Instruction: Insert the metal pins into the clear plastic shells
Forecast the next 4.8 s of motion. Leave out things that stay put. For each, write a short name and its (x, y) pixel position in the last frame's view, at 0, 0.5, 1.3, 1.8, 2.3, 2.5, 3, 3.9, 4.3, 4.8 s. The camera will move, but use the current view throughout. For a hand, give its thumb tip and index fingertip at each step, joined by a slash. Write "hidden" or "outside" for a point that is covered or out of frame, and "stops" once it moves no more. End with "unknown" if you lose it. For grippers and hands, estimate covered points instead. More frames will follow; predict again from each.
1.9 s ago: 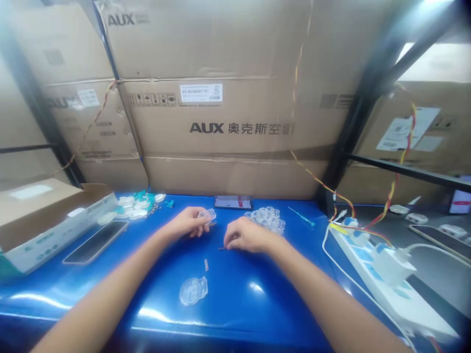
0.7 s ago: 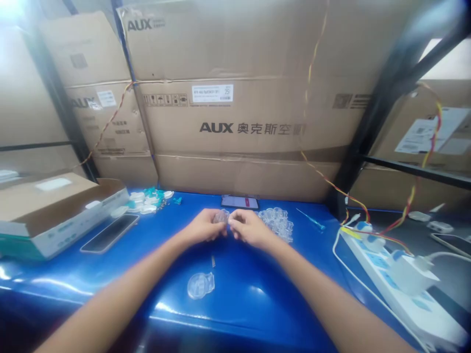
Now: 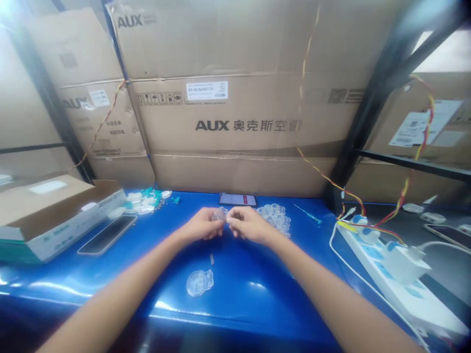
clear plastic shell: (220, 215) (221, 216) (211, 203) (206, 201) (204, 201) (204, 201) (207, 204) (220, 211) (219, 211) (214, 206)
left hand: (225, 224)/(224, 228) (228, 225)/(226, 229) (218, 202)/(219, 204) (213, 202)/(213, 203) (213, 201)/(211, 204) (213, 202)/(211, 205) (215, 205)/(214, 208) (230, 215)/(227, 217) (230, 215)/(227, 218) (222, 210)/(219, 213)
right hand: (228, 221)/(230, 225) (226, 219)/(228, 221) (240, 205)/(241, 215) (229, 221)/(225, 217) (224, 221)/(223, 225) (226, 222)/(225, 227) (232, 222)/(229, 227) (223, 211)/(231, 219) (223, 211)/(230, 219) (232, 215)/(234, 219)

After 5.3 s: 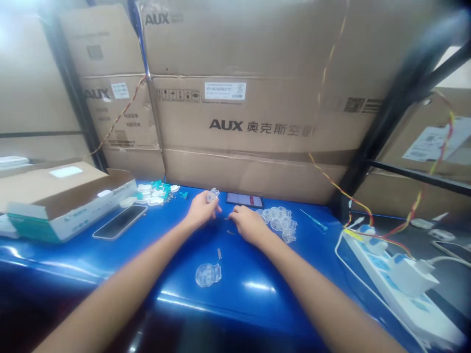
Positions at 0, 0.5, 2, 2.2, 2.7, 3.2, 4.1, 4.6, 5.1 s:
clear plastic shell: (213, 195) (221, 203) (233, 222) (230, 214) (217, 198) (226, 205) (235, 224) (236, 226) (235, 228)
small metal pin: (227, 219) (236, 206) hidden hidden hidden hidden hidden hidden hidden
left hand: (220, 199)/(217, 201) (228, 207)/(225, 209) (235, 226)/(236, 228) (233, 218)/(235, 218) (222, 202)/(218, 202) (226, 210)/(228, 207) (234, 229)/(240, 225) (234, 229)/(240, 229) (228, 233)/(238, 233)
right hand: (235, 219)/(230, 222) (239, 210)/(237, 214) (237, 219)/(240, 224) (236, 213)/(241, 219) (257, 235)/(257, 235) (249, 218)/(249, 221) (240, 224)/(244, 228) (239, 224)/(244, 229) (239, 226)/(242, 232)

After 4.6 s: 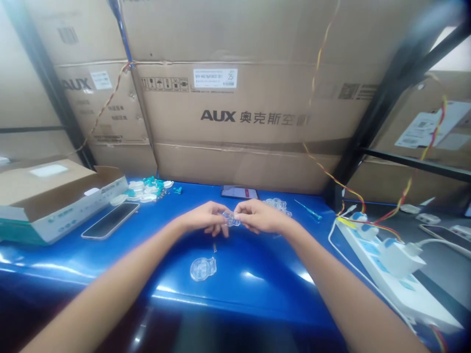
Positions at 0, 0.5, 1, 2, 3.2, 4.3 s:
clear plastic shell: (231, 219) (231, 221) (230, 219) (231, 217) (232, 212) (239, 212)
left hand: (230, 222)/(236, 222) (224, 227)/(234, 225) (226, 225)/(234, 223) (226, 223)/(235, 219) (232, 211)/(236, 212) (219, 206)/(220, 206)
right hand: (234, 217)/(239, 222) (234, 219)/(238, 224) (234, 218)/(238, 223) (236, 218)/(237, 222) (236, 209)/(234, 212) (244, 210)/(242, 210)

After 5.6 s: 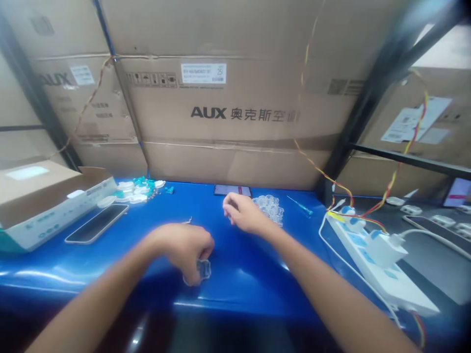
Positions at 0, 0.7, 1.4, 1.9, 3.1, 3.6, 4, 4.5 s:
clear plastic shell: (199, 272) (214, 209) (215, 214) (218, 214) (201, 194) (203, 194) (216, 211) (220, 220)
small metal pin: (206, 246) (206, 246) (206, 246) (206, 246) (206, 246) (207, 250) (223, 214) hidden
left hand: (194, 282)/(199, 264) (220, 204)/(218, 207) (221, 215)/(219, 218) (223, 217)/(220, 222) (203, 191)/(206, 197) (206, 193)/(207, 197) (217, 217)/(216, 221) (221, 226)/(220, 230)
right hand: (227, 206)/(226, 209) (226, 208)/(231, 212) (221, 214)/(226, 217) (222, 214)/(226, 217) (213, 236)/(206, 235) (214, 252)/(208, 254) (228, 215)/(229, 217) (226, 218)/(228, 220)

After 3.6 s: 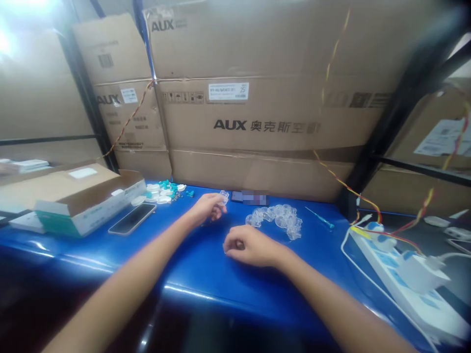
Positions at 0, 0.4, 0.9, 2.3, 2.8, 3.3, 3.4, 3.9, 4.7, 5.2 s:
clear plastic shell: (222, 199) (235, 216) (239, 225) (239, 224) (229, 202) (209, 187) (207, 186) (229, 203) (233, 223) (234, 225)
small metal pin: (225, 252) (243, 219) hidden hidden hidden hidden hidden hidden hidden hidden
small metal pin: (206, 224) (206, 224) (206, 224) (206, 224) (206, 224) (206, 224) (206, 224) (234, 214) hidden hidden
left hand: (226, 199)/(225, 202) (237, 221)/(235, 225) (240, 230)/(238, 234) (243, 229)/(239, 233) (231, 207)/(231, 206) (213, 193)/(211, 191) (212, 191)/(209, 190) (226, 209)/(229, 205) (224, 227)/(234, 227) (226, 228)/(234, 228)
right hand: (233, 254)/(227, 255) (247, 220)/(248, 222) (245, 223)/(247, 225) (243, 222)/(244, 224) (246, 219)/(244, 221) (214, 221)/(209, 222) (213, 220)/(210, 224) (242, 213)/(240, 217) (239, 222)/(237, 225) (240, 225)/(237, 227)

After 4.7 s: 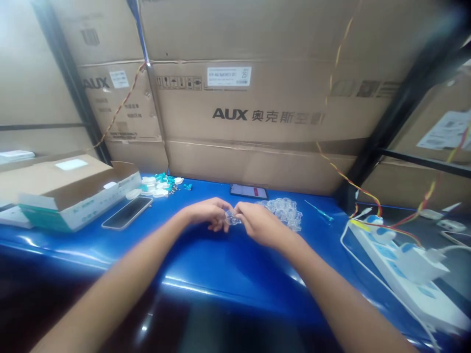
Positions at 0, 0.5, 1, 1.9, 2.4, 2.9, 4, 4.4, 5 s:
clear plastic shell: (233, 217) (234, 219) (235, 213) (242, 211) (266, 231) (266, 228) hidden hidden hidden
pile of clear plastic shells: (284, 213) (284, 213) (284, 213) (284, 213) (284, 213) (286, 213) (256, 217) stops
left hand: (224, 221)/(234, 220) (226, 222)/(235, 222) (235, 215)/(239, 213) (237, 209)/(239, 208) (240, 211)/(237, 197) (274, 244)/(273, 206) (264, 239)/(262, 199) (259, 223)/(256, 197) (218, 195)/(220, 199)
right hand: (240, 216)/(238, 219) (241, 219)/(237, 221) (243, 204)/(242, 207) (249, 213)/(249, 216) (278, 225)/(279, 223) (285, 202)/(283, 194) (257, 208)/(256, 198) (263, 203)/(260, 195) (278, 205)/(269, 202)

